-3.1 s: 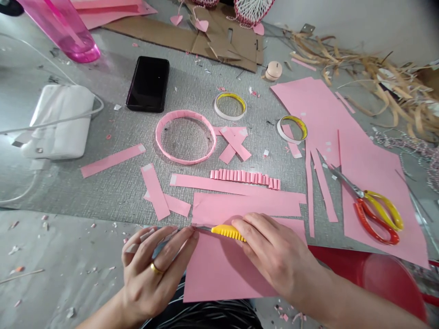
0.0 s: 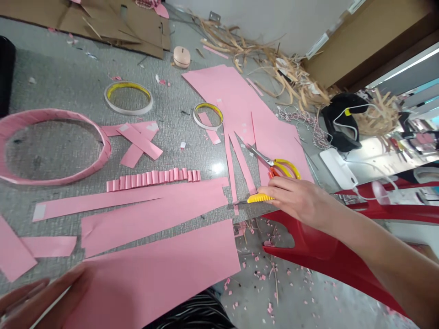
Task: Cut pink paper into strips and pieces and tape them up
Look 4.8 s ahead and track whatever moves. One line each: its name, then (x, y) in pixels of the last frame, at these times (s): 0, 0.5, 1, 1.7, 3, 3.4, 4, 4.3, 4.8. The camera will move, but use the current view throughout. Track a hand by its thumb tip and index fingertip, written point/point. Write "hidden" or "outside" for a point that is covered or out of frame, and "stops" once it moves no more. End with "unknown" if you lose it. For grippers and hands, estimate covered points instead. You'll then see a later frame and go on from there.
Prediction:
yellow utility knife: (259, 198) (287, 130) (294, 163) stops
red and yellow scissors: (272, 165) (272, 165) (272, 165) (272, 165) (272, 165) (269, 166) (306, 313) outside outside
wide pink paper strip: (154, 218) (154, 218) (154, 218) (154, 218) (154, 218) (154, 218) (173, 216) (177, 218) (179, 226)
right hand: (269, 196)/(254, 196) (292, 137)/(290, 124) outside (263, 175)/(254, 167) (287, 181)/(282, 171) (277, 179)/(277, 177) outside/(273, 296) outside outside

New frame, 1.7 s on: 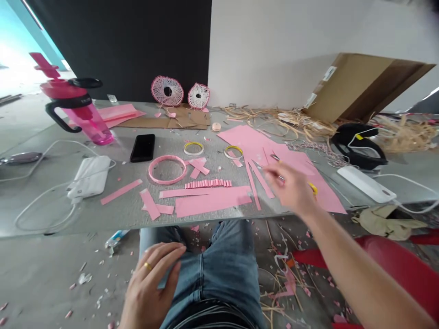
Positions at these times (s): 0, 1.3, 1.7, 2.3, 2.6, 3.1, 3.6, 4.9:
red and yellow scissors: (311, 187) (311, 187) (298, 179) (331, 257) (276, 284) (251, 292) (246, 284) (245, 233)
wide pink paper strip: (213, 202) (213, 202) (213, 202) (218, 199) (220, 204) (222, 205) (223, 216) (219, 192)
left hand: (175, 259)/(186, 249) (187, 221)/(191, 209) (186, 220)/(190, 211) (213, 217)/(209, 196) (210, 220)/(209, 201) (212, 223)/(209, 204) (205, 222)/(212, 214) (213, 200)/(209, 194)
right hand: (268, 172)/(263, 169) (302, 187)/(296, 180) (295, 188)/(295, 186) (319, 267)/(291, 254) (287, 300)/(258, 295) (274, 308)/(240, 312) (257, 305)/(228, 300) (234, 229)/(227, 241)

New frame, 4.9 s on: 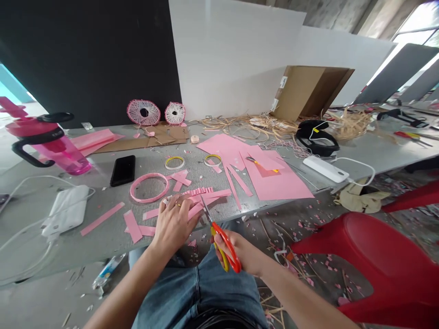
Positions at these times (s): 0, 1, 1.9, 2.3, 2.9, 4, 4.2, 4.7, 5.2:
red and yellow scissors: (217, 233) (219, 235) (221, 236) (221, 237) (224, 234) (225, 240) (225, 238) stops
wide pink paper strip: (202, 202) (203, 205) (197, 207) (200, 207) (203, 207) (198, 213) (200, 212) (204, 208) (207, 201)
left hand: (197, 211)/(193, 206) (185, 216)/(184, 202) (177, 225)/(176, 213) (182, 222)/(179, 212) (183, 221)/(183, 215) (164, 234)/(164, 222) (168, 233)/(168, 223) (177, 222)/(176, 213) (192, 213)/(191, 213)
right hand: (213, 233)/(213, 247) (213, 237)/(214, 247) (218, 242)/(222, 250) (218, 239)/(220, 250) (221, 237)/(226, 251) (223, 242)/(227, 257) (222, 242)/(227, 257) (221, 241)/(219, 254) (222, 237)/(218, 254)

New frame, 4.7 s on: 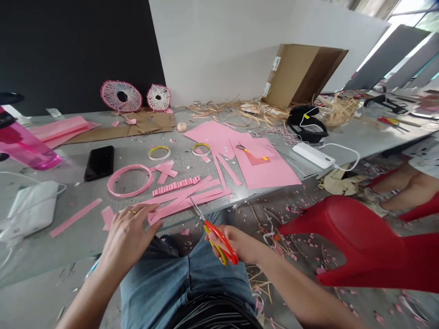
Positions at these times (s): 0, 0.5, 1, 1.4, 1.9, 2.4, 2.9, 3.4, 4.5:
red and yellow scissors: (211, 230) (211, 229) (252, 196) (186, 194) (235, 192) (219, 185) (188, 200) (181, 193) (217, 217)
wide pink paper strip: (189, 201) (191, 194) (180, 192) (169, 204) (192, 200) (191, 199) (175, 207) (169, 202) (195, 188)
left hand: (160, 217)/(160, 208) (176, 207)/(176, 207) (156, 204)/(159, 205) (157, 211)/(160, 209) (171, 204)/(173, 204) (175, 202)/(176, 205) (174, 204)/(175, 208) unknown
right hand: (206, 235)/(205, 247) (207, 230)/(204, 246) (233, 212)/(241, 205) (188, 202)/(189, 191) (218, 193)/(220, 188) (201, 188)/(207, 183) (194, 206)/(192, 197) (185, 197)/(185, 193) (202, 221)/(216, 232)

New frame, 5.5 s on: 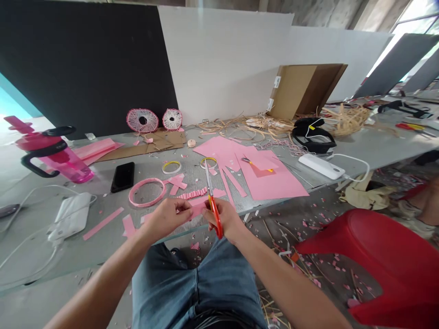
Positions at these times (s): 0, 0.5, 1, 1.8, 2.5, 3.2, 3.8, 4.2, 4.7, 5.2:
red and yellow scissors: (213, 201) (222, 216) (215, 277) (214, 287) (231, 178) (234, 185) stops
wide pink paper strip: (198, 207) (186, 214) (191, 231) (189, 249) (190, 213) hidden hidden hidden hidden hidden
short pink paper strip: hidden hidden hidden hidden hidden (177, 219) (180, 227) (186, 204) (176, 201) (171, 211)
left hand: (193, 211)/(189, 219) (177, 220)/(175, 228) (181, 238)/(181, 248) (174, 253)/(172, 264) (190, 213)/(192, 214) (142, 270)/(156, 251) (170, 262)/(180, 256) (164, 255)/(176, 248) (157, 240)/(165, 231) (167, 212)/(168, 214)
right hand: (199, 211)/(205, 210) (211, 225)/(214, 231) (205, 293)/(208, 288) (200, 302)/(216, 309) (235, 181)/(235, 180) (187, 225)/(187, 224) (188, 225)/(189, 232) (189, 204)/(189, 206) (181, 203)/(186, 205) (179, 210)/(187, 211)

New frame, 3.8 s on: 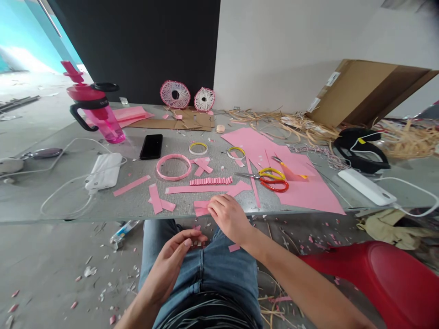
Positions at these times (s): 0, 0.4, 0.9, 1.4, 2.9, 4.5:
short pink paper strip: (202, 206) (211, 185) (207, 180) (203, 188) (186, 233) (181, 260)
left hand: (193, 236)/(200, 233) (191, 229)/(199, 224) (187, 213)/(192, 206) (198, 188)/(197, 191) (162, 208)/(188, 192) (185, 225)/(188, 250)
right hand: (210, 207)/(210, 214) (215, 186)/(214, 189) (211, 183)/(216, 186) (214, 189)/(220, 192) (213, 231)/(207, 227) (201, 229)/(199, 235)

